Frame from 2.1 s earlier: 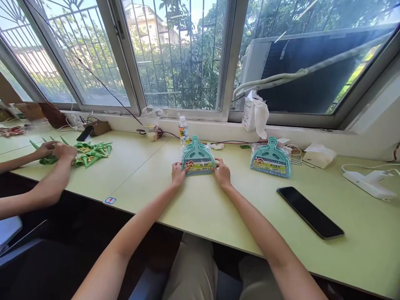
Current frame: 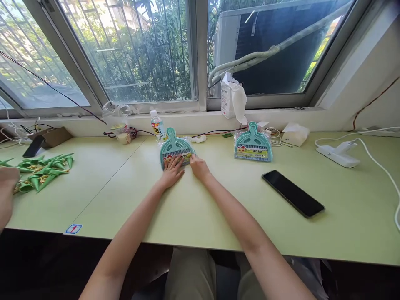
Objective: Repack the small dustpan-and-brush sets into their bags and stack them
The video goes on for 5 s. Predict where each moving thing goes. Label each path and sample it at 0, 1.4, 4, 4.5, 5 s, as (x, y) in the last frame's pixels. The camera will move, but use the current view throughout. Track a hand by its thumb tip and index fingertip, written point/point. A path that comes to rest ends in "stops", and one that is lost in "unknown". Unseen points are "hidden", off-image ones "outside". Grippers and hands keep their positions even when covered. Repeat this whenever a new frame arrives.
teal dustpan: (253, 145) (253, 145) (222, 158) stops
small teal brush: (253, 142) (253, 142) (219, 155) stops
yellow printed label card: (252, 152) (252, 152) (233, 167) stops
clear plastic bag: (253, 143) (253, 143) (135, 170) (138, 193) (138, 193)
left hand: (183, 170)/(184, 158) (180, 168)/(189, 160) (111, 155)/(121, 154) (125, 163)/(121, 160) unknown
right hand: (194, 162)/(191, 161) (267, 151)/(271, 156) (238, 163)/(239, 156) (235, 164)/(238, 159) (235, 164)/(235, 159)

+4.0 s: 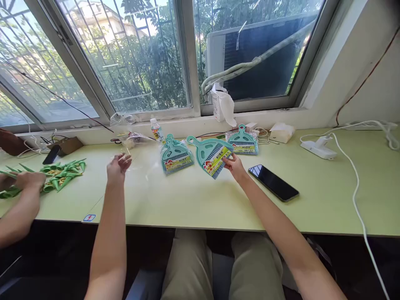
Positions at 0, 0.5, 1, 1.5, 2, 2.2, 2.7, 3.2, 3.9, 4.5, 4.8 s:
teal dustpan: (211, 155) (211, 158) (211, 156) (202, 158) (209, 165) (210, 167) (200, 171) (204, 178) (215, 180) (225, 183) (224, 183)
small teal brush: (209, 153) (209, 156) (209, 155) (201, 159) (208, 165) (212, 165) (234, 164) (237, 181) (237, 177) (225, 184) (224, 184)
yellow printed label card: (216, 161) (216, 162) (215, 160) (232, 166) stops
clear plastic bag: (139, 167) (141, 184) stops
left hand: (119, 157)/(127, 155) (130, 163)/(127, 161) unknown
right hand: (222, 158)/(225, 153) (221, 160)/(225, 156) (221, 159)/(222, 156) (237, 165)/(231, 158) (214, 160)/(213, 156) (210, 161)/(212, 160) (230, 154)/(233, 158) (233, 172)/(240, 169) (228, 167)/(233, 168) (217, 173)/(222, 174) (216, 173)/(220, 173)

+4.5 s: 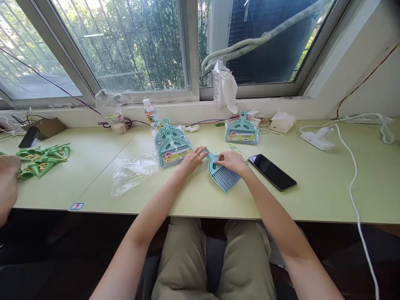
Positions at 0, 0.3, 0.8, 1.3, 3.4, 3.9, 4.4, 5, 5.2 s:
teal dustpan: (223, 172) (222, 172) (224, 173) (217, 161) (206, 145) (205, 145) (207, 144) (224, 132) (236, 127)
small teal brush: (222, 172) (221, 173) (224, 174) (216, 161) (204, 144) (203, 145) (205, 144) (222, 130) (234, 125)
yellow printed label card: (238, 152) (238, 152) (238, 152) (238, 152) (214, 149) (212, 148) (217, 147) (238, 133) (250, 129)
clear plastic bag: (133, 172) (133, 172) (133, 172) (133, 172) (133, 172) (133, 172) (134, 171) (175, 134) (186, 122)
left hand: (201, 159)/(209, 153) (207, 158)/(213, 155) (208, 162)/(213, 161) (208, 147)/(210, 146) (209, 154)/(197, 142) (193, 151)/(192, 146) (131, 183)/(133, 183) (158, 131)/(160, 130) (187, 136)/(190, 134)
right hand: (215, 162)/(220, 162) (214, 161)/(218, 162) (214, 165)/(218, 164) (215, 149)/(217, 150) (217, 146)/(225, 142) (217, 151)/(219, 144) (218, 150)/(221, 144) (234, 140)/(238, 137) (242, 136)/(246, 134)

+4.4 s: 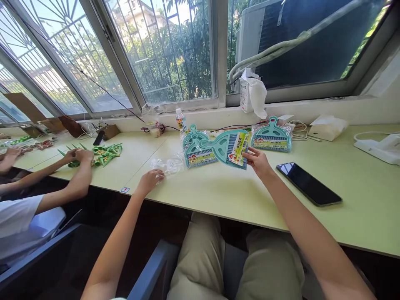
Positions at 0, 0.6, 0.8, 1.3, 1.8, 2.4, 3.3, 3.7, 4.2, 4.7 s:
teal dustpan: (231, 148) (249, 136) (262, 132) (240, 144) (236, 143) (233, 145) (238, 138) (240, 137) (240, 138) (244, 136)
small teal brush: (228, 147) (247, 134) (259, 129) (237, 143) (234, 142) (231, 144) (236, 137) (238, 136) (238, 136) (241, 135)
yellow printed label card: (238, 148) (259, 136) (272, 133) (248, 142) (245, 142) (240, 143) (246, 141) (247, 140) (246, 141) (251, 139)
clear plastic bag: (166, 167) (201, 136) (211, 126) (208, 134) (206, 132) (211, 137) (215, 124) (220, 124) (220, 124) (226, 121)
left hand: (162, 176)/(164, 176) (188, 134)/(189, 133) (212, 139)/(215, 137) (209, 142)/(211, 141) (213, 141)/(215, 142) (217, 143)/(219, 143) (214, 138)/(198, 133) (227, 147)/(221, 132) (221, 141)/(222, 137) (222, 142)/(217, 132)
right hand: (241, 154)/(245, 148) (259, 144)/(265, 141) (268, 140)/(274, 138) (251, 147)/(256, 142) (248, 146)/(253, 141) (244, 149)/(247, 143) (246, 148)/(253, 143) (248, 147)/(255, 143) (248, 148)/(254, 143) (251, 147)/(257, 144)

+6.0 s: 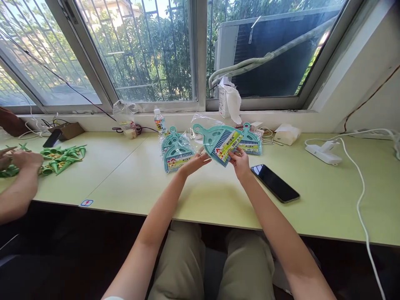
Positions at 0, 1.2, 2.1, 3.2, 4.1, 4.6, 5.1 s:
yellow printed label card: (227, 146) (226, 149) (225, 151) (226, 152) (227, 156) (226, 153) (227, 151)
clear plastic bag: (209, 135) (216, 137) (218, 137) (221, 139) (222, 144) (220, 142) (224, 144)
left hand: (208, 154)/(210, 142) (217, 156)/(207, 144) (218, 158)/(209, 145) (214, 152)/(217, 153) (220, 158)/(217, 151) (220, 158)/(216, 151) (221, 158)/(222, 154)
right hand: (229, 151)/(235, 147) (237, 148)/(243, 144) (232, 147)/(234, 145) (232, 149)/(235, 147) (237, 147)/(239, 148) (230, 150)/(234, 147) (232, 151)/(238, 148)

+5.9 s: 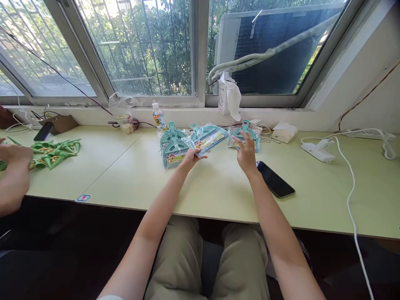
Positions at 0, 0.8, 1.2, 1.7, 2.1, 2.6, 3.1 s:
teal dustpan: (207, 139) (218, 151) (219, 147) (213, 141) (184, 158) (174, 144) (175, 139)
small teal brush: (206, 137) (217, 148) (218, 144) (213, 138) (184, 155) (174, 142) (175, 137)
yellow printed label card: (209, 142) (219, 153) (219, 152) (214, 149) (186, 166) (174, 153) (176, 147)
clear plastic bag: (207, 138) (218, 150) (219, 146) (213, 140) (184, 157) (174, 143) (175, 138)
left hand: (202, 149)/(200, 145) (208, 160)/(213, 155) (211, 162)/(215, 154) (206, 157)/(201, 151) (176, 171)/(172, 172) (163, 157)/(153, 147) (165, 150)/(158, 140)
right hand: (236, 145)/(233, 139) (234, 147)/(236, 150) (233, 150)/(237, 140) (230, 152)/(233, 139) (201, 166)/(199, 160) (188, 155)/(189, 147) (190, 148)/(192, 141)

